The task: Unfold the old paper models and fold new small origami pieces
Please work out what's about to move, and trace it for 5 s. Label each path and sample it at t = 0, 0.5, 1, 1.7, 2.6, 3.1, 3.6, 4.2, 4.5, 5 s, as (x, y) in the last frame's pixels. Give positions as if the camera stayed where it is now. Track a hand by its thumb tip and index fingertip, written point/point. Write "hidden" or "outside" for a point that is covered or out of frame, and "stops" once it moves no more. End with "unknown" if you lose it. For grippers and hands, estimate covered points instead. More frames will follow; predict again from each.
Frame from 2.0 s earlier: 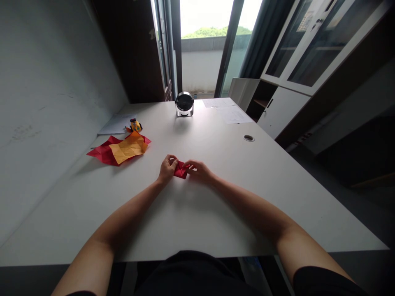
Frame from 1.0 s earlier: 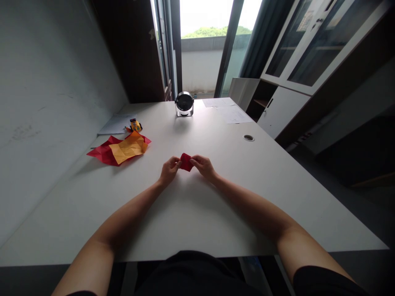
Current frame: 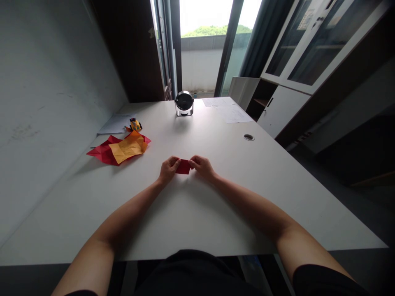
small red origami boat: (183, 167) (188, 170) (188, 170) (187, 161) (186, 158) (186, 160) (185, 166) (185, 167) stops

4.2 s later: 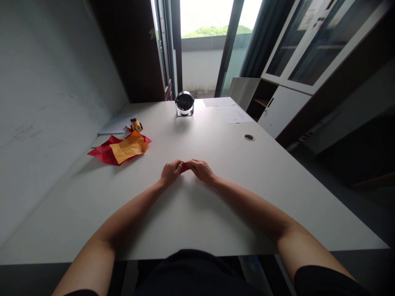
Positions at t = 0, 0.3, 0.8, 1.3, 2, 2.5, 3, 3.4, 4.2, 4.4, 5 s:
right hand: (187, 165)/(184, 167) (187, 165)/(186, 168) (188, 163)/(192, 168) (193, 157)/(197, 163) (189, 164)/(190, 167) (189, 164)/(188, 165) (189, 164)/(187, 162) (191, 165)/(185, 164) (188, 166)/(188, 168) stops

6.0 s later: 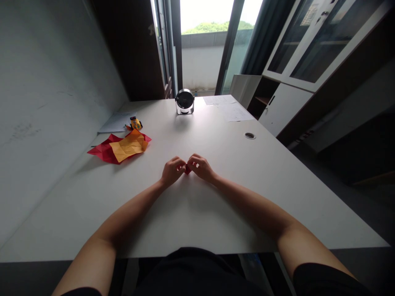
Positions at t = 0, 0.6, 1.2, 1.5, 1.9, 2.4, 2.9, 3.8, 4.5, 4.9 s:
small red origami boat: (188, 169) (184, 165) (183, 165) (182, 161) (184, 162) (185, 163) stops
left hand: (184, 167)/(186, 169) (177, 158)/(177, 159) (178, 159)/(178, 160) (173, 156)/(174, 158) (182, 160)/(180, 159) (181, 162)/(184, 162) (179, 164)/(185, 160) (183, 167)/(184, 169) stops

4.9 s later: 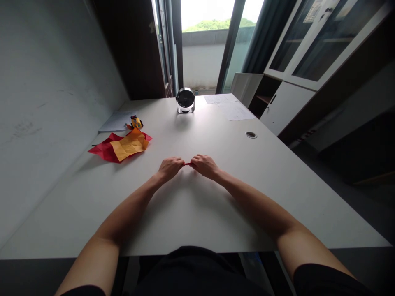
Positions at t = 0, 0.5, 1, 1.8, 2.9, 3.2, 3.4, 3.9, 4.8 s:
small red origami boat: (188, 164) (184, 156) (192, 163) (191, 162) (188, 159) (186, 161) (186, 159) (187, 160) (190, 157)
left hand: (185, 165)/(182, 167) (184, 163)/(183, 168) (194, 171)/(186, 178) (186, 162)/(185, 171) (179, 154)/(179, 165) (186, 161)/(186, 168) (185, 159)/(183, 167) (186, 161)/(185, 168) (186, 159)/(185, 165)
right hand: (190, 165)/(193, 166) (190, 165)/(193, 165) (191, 156)/(194, 167) (196, 152)/(200, 164) (200, 150)/(200, 163) (198, 151)/(196, 163) (194, 155)/(193, 166) (187, 164)/(188, 168) (190, 162)/(192, 164)

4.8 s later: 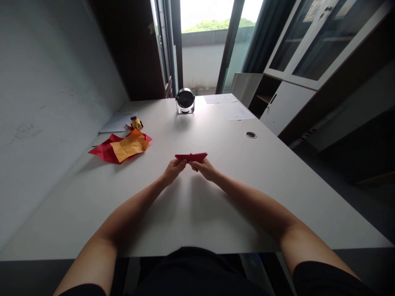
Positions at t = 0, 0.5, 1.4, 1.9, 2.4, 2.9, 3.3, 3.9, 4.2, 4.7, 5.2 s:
small red origami boat: (191, 157) (185, 155) (184, 162) (182, 161) (182, 161) (214, 139) (239, 138) (242, 138) (242, 136) (240, 136) (238, 135)
creased orange paper sheet: (130, 146) (130, 146) (130, 146) (130, 146) (130, 146) (130, 146) (130, 146) (130, 146) (130, 148) (138, 146) (130, 150)
left hand: (187, 159)/(186, 165) (182, 156)/(177, 163) (177, 153)/(174, 165) (172, 151)/(171, 163) (173, 151)/(172, 163) (166, 151)/(166, 158) (148, 147)/(149, 150) (144, 150)/(142, 148) (149, 153)/(147, 151) (156, 155)/(154, 153) (144, 151)/(145, 151)
right hand: (190, 163)/(192, 165) (198, 155)/(201, 159) (191, 160)/(196, 167) (194, 158)/(197, 164) (194, 159)/(196, 163) (223, 138)/(223, 143) (248, 139)/(246, 142) (251, 141)/(253, 139) (244, 144)/(244, 143) (240, 144)/(240, 139) (241, 143)/(241, 140)

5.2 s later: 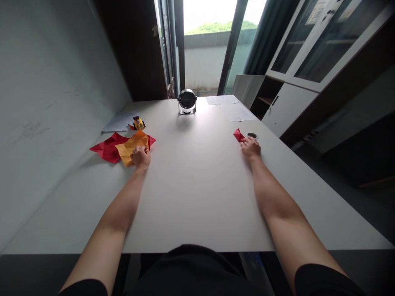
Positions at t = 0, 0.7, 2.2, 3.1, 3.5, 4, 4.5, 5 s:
creased orange paper sheet: (133, 148) (179, 152) (184, 157) (185, 151) (185, 156) (186, 158) stops
left hand: (147, 150)/(147, 150) (187, 167)/(190, 168) (174, 157)/(171, 148) (174, 155)/(173, 146) (172, 152)/(171, 146) (173, 154)/(172, 150) (173, 154)/(174, 151) (172, 152)/(173, 154)
right hand: (242, 143)/(242, 141) (196, 156)/(192, 156) (196, 165)/(194, 155) (198, 155)/(196, 148) (200, 154)/(199, 146) (199, 154)/(198, 149) (202, 151)/(201, 152) (203, 149)/(203, 153)

